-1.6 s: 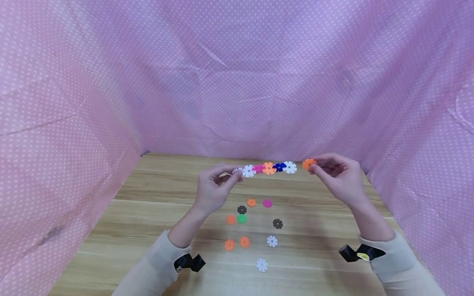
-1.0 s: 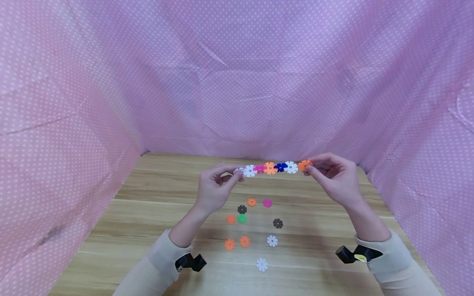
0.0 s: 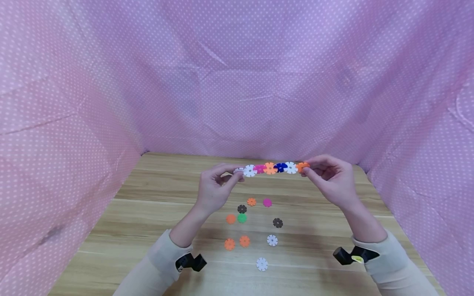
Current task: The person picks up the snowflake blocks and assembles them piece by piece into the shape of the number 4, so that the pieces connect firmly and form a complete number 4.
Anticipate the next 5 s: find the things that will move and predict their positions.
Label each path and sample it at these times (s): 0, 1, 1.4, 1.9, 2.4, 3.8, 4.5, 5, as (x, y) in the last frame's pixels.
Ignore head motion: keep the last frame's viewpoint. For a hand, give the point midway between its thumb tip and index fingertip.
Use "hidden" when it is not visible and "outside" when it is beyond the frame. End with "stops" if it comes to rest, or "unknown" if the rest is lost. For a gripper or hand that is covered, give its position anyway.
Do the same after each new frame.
multicolored snowflake block assembly: (270, 169) (271, 170) (272, 170) (271, 169) (272, 165) (249, 140) stops
orange snowflake block: (302, 167) (305, 165) (306, 163) (306, 162) (306, 158) (275, 115) stops
left hand: (241, 173) (243, 176) (244, 176) (244, 175) (244, 175) (230, 163) stops
right hand: (305, 169) (304, 167) (303, 166) (300, 163) (302, 159) (276, 211) (273, 228) (275, 223)

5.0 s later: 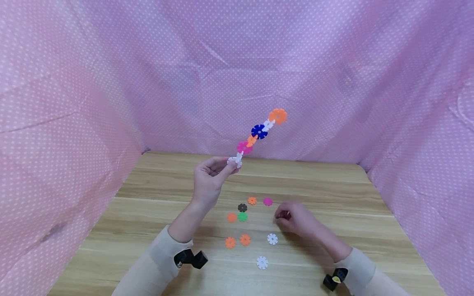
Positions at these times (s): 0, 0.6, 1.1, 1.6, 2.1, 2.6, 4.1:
multicolored snowflake block assembly: (252, 141) (255, 142) (256, 142) (261, 146) (268, 150) (273, 153) (264, 146)
orange snowflake block: (278, 116) (283, 118) (284, 118) (292, 123) (301, 131) (306, 137) (297, 129)
brown snowflake block: (280, 216) (279, 188) (276, 177) (267, 168) (260, 167) (259, 169) (251, 162)
left hand: (232, 164) (235, 164) (235, 165) (240, 166) (245, 168) (247, 170) (238, 164)
right hand: (276, 222) (278, 191) (277, 180) (271, 171) (264, 173) (260, 173) (272, 195)

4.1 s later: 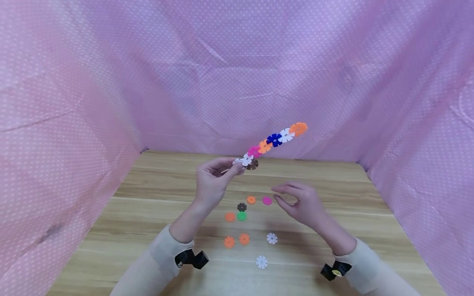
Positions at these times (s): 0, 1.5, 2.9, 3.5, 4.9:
multicolored snowflake block assembly: (264, 146) (265, 148) (268, 148) (270, 151) (273, 154)
orange snowflake block: (298, 129) (300, 131) (303, 131) (305, 134) (309, 141)
white snowflake block: (272, 238) (273, 238) (283, 178) (274, 173) (268, 169)
right hand: (273, 195) (267, 239) (280, 179) (275, 173) (270, 172)

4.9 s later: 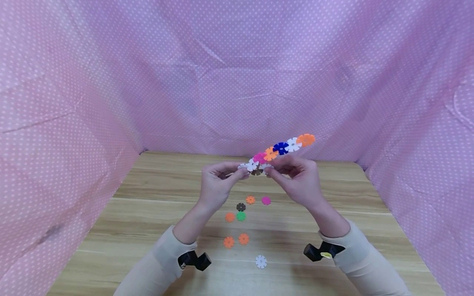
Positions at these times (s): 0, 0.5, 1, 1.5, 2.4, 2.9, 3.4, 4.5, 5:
multicolored snowflake block assembly: (270, 154) (268, 149) (260, 144) (259, 143) (259, 143) (259, 144) (259, 143) (261, 145) (263, 146)
orange snowflake block: (306, 141) (304, 133) (295, 126) (293, 124) (292, 124) (292, 124) (293, 124) (296, 126) (298, 128)
brown snowflake block: (256, 171) (254, 167) (247, 164) (247, 163) (247, 163) (247, 163) (247, 163) (249, 165) (250, 165)
white snowflake block: (266, 168) (265, 165) (259, 162) (258, 161) (258, 161) (258, 161) (258, 161) (260, 162) (261, 164)
pink snowflake block: (266, 201) (266, 201) (266, 201) (266, 201) (266, 200) (269, 200) (271, 191) (272, 162) (270, 162)
left hand: (244, 169) (242, 167) (236, 164) (232, 163) (233, 163) (233, 163) (233, 163) (235, 164) (237, 164)
right hand: (268, 171) (265, 170) (268, 175) (264, 186) (261, 204) (263, 205) (269, 196) (276, 167) (274, 168)

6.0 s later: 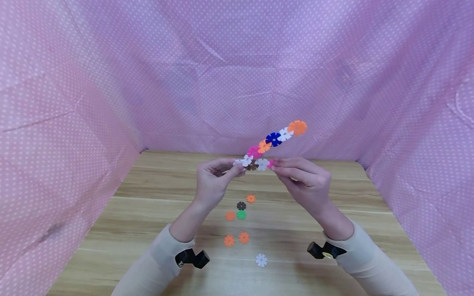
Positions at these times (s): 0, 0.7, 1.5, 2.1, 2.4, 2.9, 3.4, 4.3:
multicolored snowflake block assembly: (264, 146) (263, 143) (255, 138) stops
orange snowflake block: (298, 127) (298, 125) (290, 119) stops
brown snowflake block: (252, 166) (250, 163) (243, 158) stops
white snowflake block: (261, 164) (260, 159) (254, 155) stops
pink snowflake block: (271, 164) (272, 159) (266, 155) stops
white snowflake block: (261, 260) (261, 260) (261, 260) (261, 260) (260, 253) (261, 244) (274, 208) (276, 155)
left hand: (240, 167) (238, 162) (231, 158) stops
right hand: (273, 170) (277, 164) (261, 214) (255, 254) (256, 252) (258, 251) (271, 212) (279, 157)

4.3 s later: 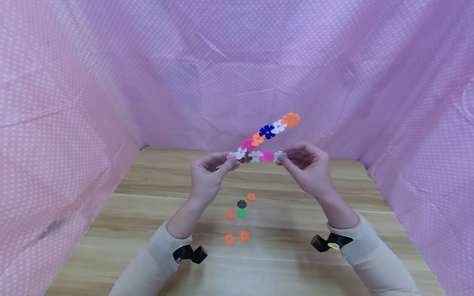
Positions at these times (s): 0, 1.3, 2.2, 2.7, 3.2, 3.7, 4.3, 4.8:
multicolored snowflake block assembly: (258, 139) (266, 146) (255, 154) (243, 147) (240, 146) stops
orange snowflake block: (291, 120) (301, 133) (290, 145) (274, 134) (270, 131) stops
white snowflake block: (256, 156) (262, 161) (253, 167) (243, 163) stops
pink snowflake block: (267, 156) (274, 160) (263, 168) (252, 163) (250, 161) stops
white snowflake block: (280, 157) (285, 157) (274, 166) (264, 162) (261, 162) stops
orange snowflake block: (244, 236) (244, 236) (244, 236) (244, 236) (244, 236) (244, 236) (251, 235) (266, 191)
left hand: (232, 159) (241, 164) (251, 162) (240, 156) (236, 155) stops
right hand: (281, 156) (284, 160) (273, 168) (264, 178) (245, 227) (238, 242) (243, 241) (264, 194)

